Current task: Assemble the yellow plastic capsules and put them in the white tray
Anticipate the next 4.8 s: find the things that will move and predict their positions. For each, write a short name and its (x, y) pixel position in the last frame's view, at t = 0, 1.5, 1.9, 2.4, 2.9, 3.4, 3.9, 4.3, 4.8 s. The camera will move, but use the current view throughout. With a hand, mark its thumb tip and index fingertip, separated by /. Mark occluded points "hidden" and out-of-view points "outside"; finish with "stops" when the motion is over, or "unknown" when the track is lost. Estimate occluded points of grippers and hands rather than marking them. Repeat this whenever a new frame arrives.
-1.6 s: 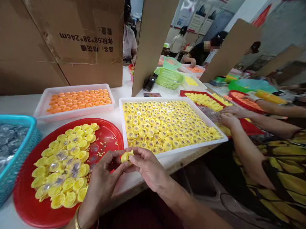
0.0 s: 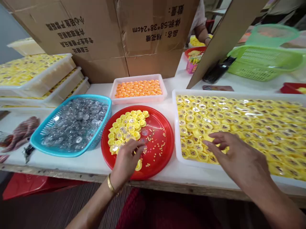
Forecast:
yellow plastic capsule: (138, 165) (143, 163) (146, 156) (146, 156) (146, 154) (149, 150) (149, 150) (159, 146) (162, 143)
left hand: (143, 146)/(146, 146) (131, 153)/(131, 154) (133, 149)/(129, 145) (133, 154)/(127, 149) (132, 156)/(132, 160) (140, 149)/(139, 152) (141, 142)/(142, 149) (143, 143)/(143, 145) (147, 137)/(147, 141)
right hand: (207, 140)/(210, 138) (150, 160)/(148, 162) (153, 156)/(153, 156) (151, 155)/(152, 154) (149, 153)/(152, 150) (152, 149)/(155, 149) (152, 150)/(155, 148) (164, 145)/(167, 145) (166, 142)/(168, 141)

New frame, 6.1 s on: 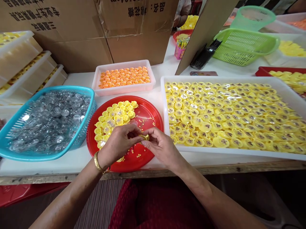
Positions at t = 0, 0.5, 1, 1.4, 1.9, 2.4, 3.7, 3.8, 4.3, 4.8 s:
yellow plastic capsule: (144, 137) (145, 139) (182, 129) (182, 127) (179, 124) hidden hidden hidden hidden hidden
yellow plastic capsule: hidden hidden hidden hidden (116, 157) hidden (136, 146) (136, 145) (134, 140) (132, 141)
clear round capsule lid: (144, 135) (145, 138) (183, 128) (182, 126) (179, 123) hidden hidden hidden hidden hidden
left hand: (143, 137)/(144, 137) (147, 138)/(145, 135) (142, 134)/(141, 135) (144, 143)/(144, 143) (110, 150)/(111, 150) (123, 153)/(121, 155) (124, 141)/(124, 143) (125, 142)/(125, 145) (126, 143)/(123, 141) (126, 141)/(124, 140)
right hand: (142, 140)/(142, 135) (145, 141)/(144, 134) (184, 125)/(184, 123) (184, 123)/(185, 121) (182, 122)/(183, 120) (132, 152)/(130, 147) (145, 146)/(143, 148) (146, 146)/(144, 148) (142, 142)/(143, 145) (140, 143)/(141, 145)

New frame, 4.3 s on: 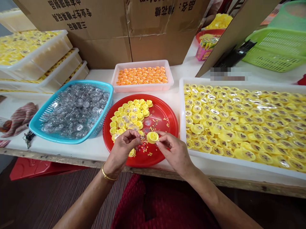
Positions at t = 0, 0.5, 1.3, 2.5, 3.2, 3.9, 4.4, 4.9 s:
small round printed insert: (142, 137) (142, 136) (135, 129) (136, 130) (136, 130) (143, 135) hidden hidden
left hand: (142, 138)/(139, 137) (143, 137)/(141, 136) (132, 136)/(130, 131) (137, 135)/(135, 123) (133, 131)/(132, 123) (141, 133)/(141, 129) (108, 115)/(111, 114) (57, 109)/(61, 106)
right hand: (158, 140)/(158, 143) (155, 141)/(157, 143) (154, 138)/(154, 138) (158, 135)/(160, 134) (156, 133)/(158, 132) (155, 136)/(157, 134) stops

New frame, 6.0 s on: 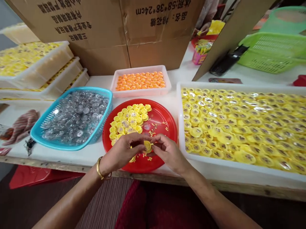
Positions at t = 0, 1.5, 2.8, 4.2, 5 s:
yellow plastic capsule: (147, 146) (154, 149) (205, 136) hidden hidden
yellow plastic capsule: hidden hidden hidden (160, 129) (157, 138)
clear round capsule lid: (146, 144) (154, 148) (205, 135) hidden hidden
left hand: (145, 147)/(151, 142) (158, 148)/(155, 145) (141, 141)/(144, 139) (152, 144)/(154, 147) (146, 137)/(146, 142)
right hand: (149, 144)/(151, 144) (156, 148)/(155, 142) (209, 131)/(212, 130) (160, 131)/(164, 127) (155, 140)/(159, 136)

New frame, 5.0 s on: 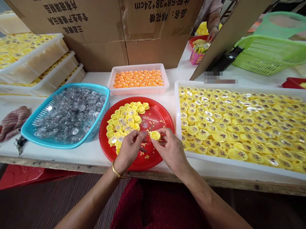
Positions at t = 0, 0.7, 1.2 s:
yellow plastic capsule: (155, 135) (163, 134) (160, 136)
left hand: (144, 134)/(144, 140) (148, 127)/(148, 130) (148, 124)/(148, 127)
right hand: (153, 137)/(157, 133) (160, 137)/(162, 129) (159, 136)/(158, 133)

